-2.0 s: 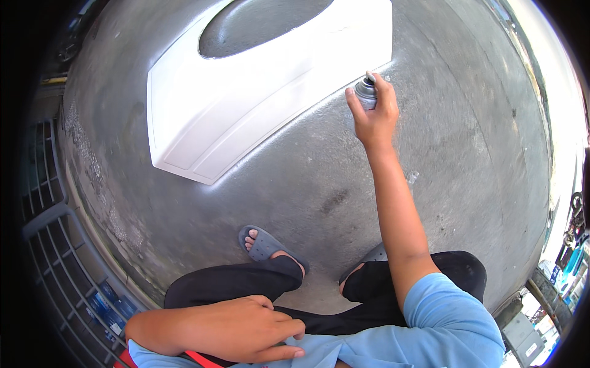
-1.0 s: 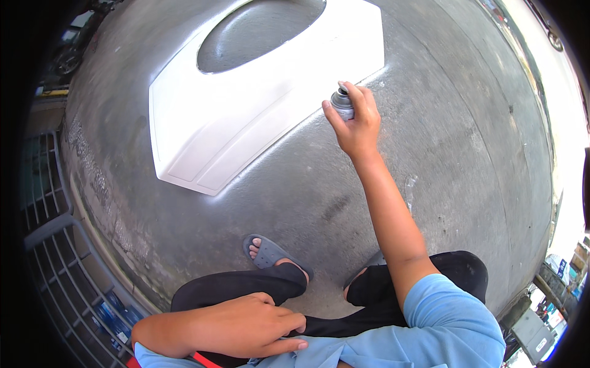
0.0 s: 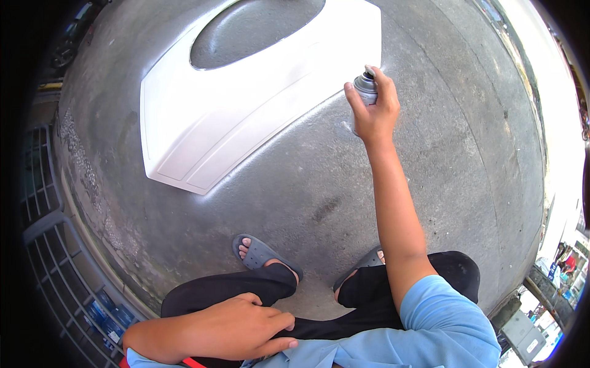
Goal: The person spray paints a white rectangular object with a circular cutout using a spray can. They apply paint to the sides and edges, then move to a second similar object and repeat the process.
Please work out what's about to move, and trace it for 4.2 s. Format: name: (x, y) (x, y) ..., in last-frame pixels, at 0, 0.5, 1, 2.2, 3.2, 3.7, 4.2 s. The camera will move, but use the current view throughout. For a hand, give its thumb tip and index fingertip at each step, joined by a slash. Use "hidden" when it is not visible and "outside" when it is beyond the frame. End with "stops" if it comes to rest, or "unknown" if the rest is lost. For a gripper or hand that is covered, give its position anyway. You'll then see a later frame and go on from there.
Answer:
spray paint can: (365, 96) (369, 102) (414, 80) (408, 61) (324, 139) (250, 209) (438, 152)
left hand: (295, 346)/(283, 330) (297, 355)/(287, 336) outside/(292, 350) outside/(280, 348) outside/(301, 348) outside/(290, 355) (340, 314)/(327, 297)
right hand: (347, 86)/(366, 67) (354, 87)/(373, 70) (397, 60)/(415, 46) (391, 46)/(409, 30) (307, 129)/(316, 109) (242, 212)/(237, 195) (441, 122)/(456, 124)

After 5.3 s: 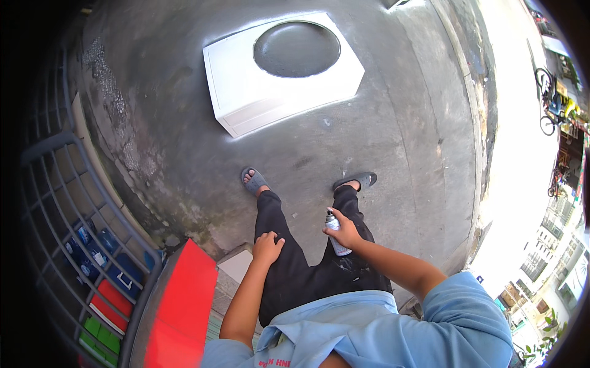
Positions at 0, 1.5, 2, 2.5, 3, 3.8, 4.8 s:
spray paint can: (337, 234) (356, 95) (371, 91) (388, 86) (372, 87) (460, 68) (471, 114)
left hand: (282, 240)/(274, 236) (366, 190)/(349, 183) (386, 184)/(372, 182) (385, 183)/(372, 180) unknown
right hand: (325, 229)/(329, 206) (346, 95)/(348, 78) (362, 91)/(363, 77) (380, 83)/(383, 72) (363, 86)/(364, 73) (463, 56)/(453, 49) (466, 112)/(462, 88)

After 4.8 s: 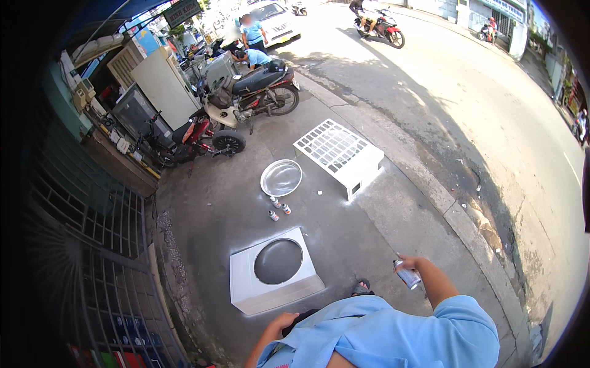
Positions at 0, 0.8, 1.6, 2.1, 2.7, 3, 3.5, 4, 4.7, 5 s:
spray paint can: (407, 274) (401, 306) (326, 312) (336, 317) (308, 290) (301, 294) (319, 289) (296, 306) (294, 306) (315, 296)
left hand: (299, 314)/(297, 321) (296, 349)/(297, 351) (317, 302)/(308, 299) (332, 305)/(325, 303) (310, 285)/(303, 284) (302, 290)/(295, 289) (321, 283)/(313, 282) (290, 302)/(285, 307) (292, 295)/(292, 297) (301, 296)/(300, 297)
right hand: (394, 278)/(395, 255) (383, 307)/(391, 290) (354, 283)/(353, 278) (380, 274)/(380, 265) (377, 276)/(379, 268) (375, 276)/(376, 268) (375, 273)/(375, 266) (377, 272)/(377, 265) stops

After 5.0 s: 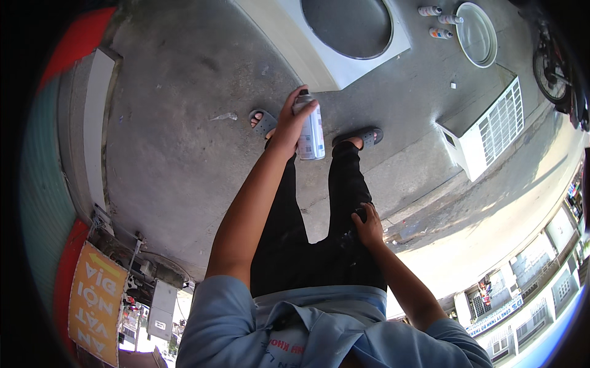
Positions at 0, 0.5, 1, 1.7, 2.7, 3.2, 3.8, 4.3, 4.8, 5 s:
spray paint can: (309, 127) (314, 118) (307, 91) (309, 114) (304, 111) (262, 87) (290, 100) (272, 78) (284, 96) (289, 122)
left hand: (305, 98)/(298, 86) (326, 119)/(323, 102) (319, 91)/(317, 76) (318, 116)/(318, 102) (314, 113)/(314, 100) (270, 82)/(263, 72) (297, 98)/(293, 87) (280, 75)/(273, 66) (291, 95)/(286, 84) (298, 123)/(297, 111)

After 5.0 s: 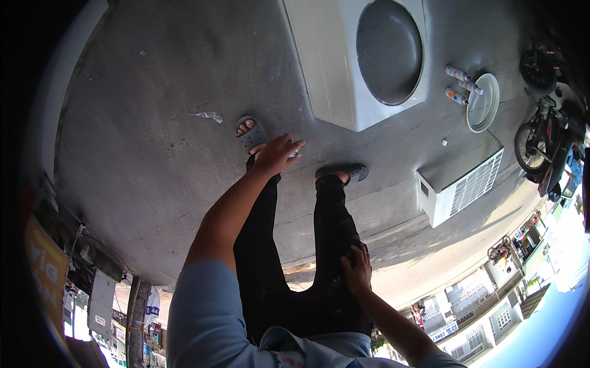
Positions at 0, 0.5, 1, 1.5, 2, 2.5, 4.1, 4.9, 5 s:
spray paint can: (290, 151) (254, 238) (229, 270) (176, 341) (264, 346) (432, 331) (377, 162) stops
left hand: (299, 154)/(303, 141) (269, 237)/(260, 215) (239, 254)/(211, 237) outside/(87, 313) (311, 348)/(293, 325) (432, 348)/(428, 280) (279, 216)/(269, 178) (279, 211)/(269, 176) (279, 211)/(269, 175)
right hand: (342, 259)/(353, 246) (363, 266)/(362, 259) unknown

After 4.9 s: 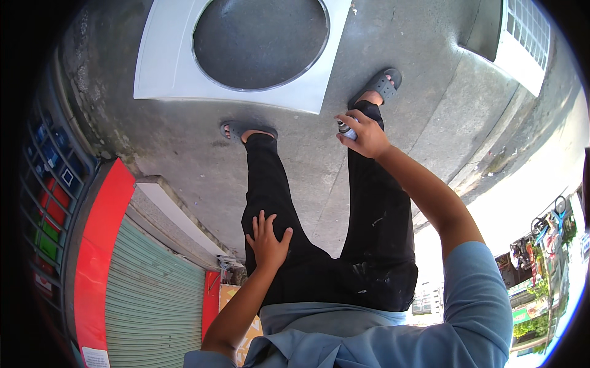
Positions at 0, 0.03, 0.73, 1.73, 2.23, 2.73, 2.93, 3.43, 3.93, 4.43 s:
spray paint can: (349, 132) (349, 131) (312, 174) (336, 160) (347, 138) (367, 99) (365, 102) (349, 139) (353, 109) (241, 96)
left hand: (289, 231)/(273, 216) (289, 231)/(273, 215) (288, 230)/(272, 216) (280, 228)/(267, 216) (278, 226)/(266, 214) unknown
right hand: (340, 136)/(338, 117) (340, 136)/(338, 117) (303, 158)/(316, 119) (319, 156)/(347, 120) (338, 139)/(337, 118) (355, 85)/(365, 65) (352, 91)/(361, 71) (337, 139)/(338, 116) (339, 95)/(349, 73) (224, 97)/(220, 74)

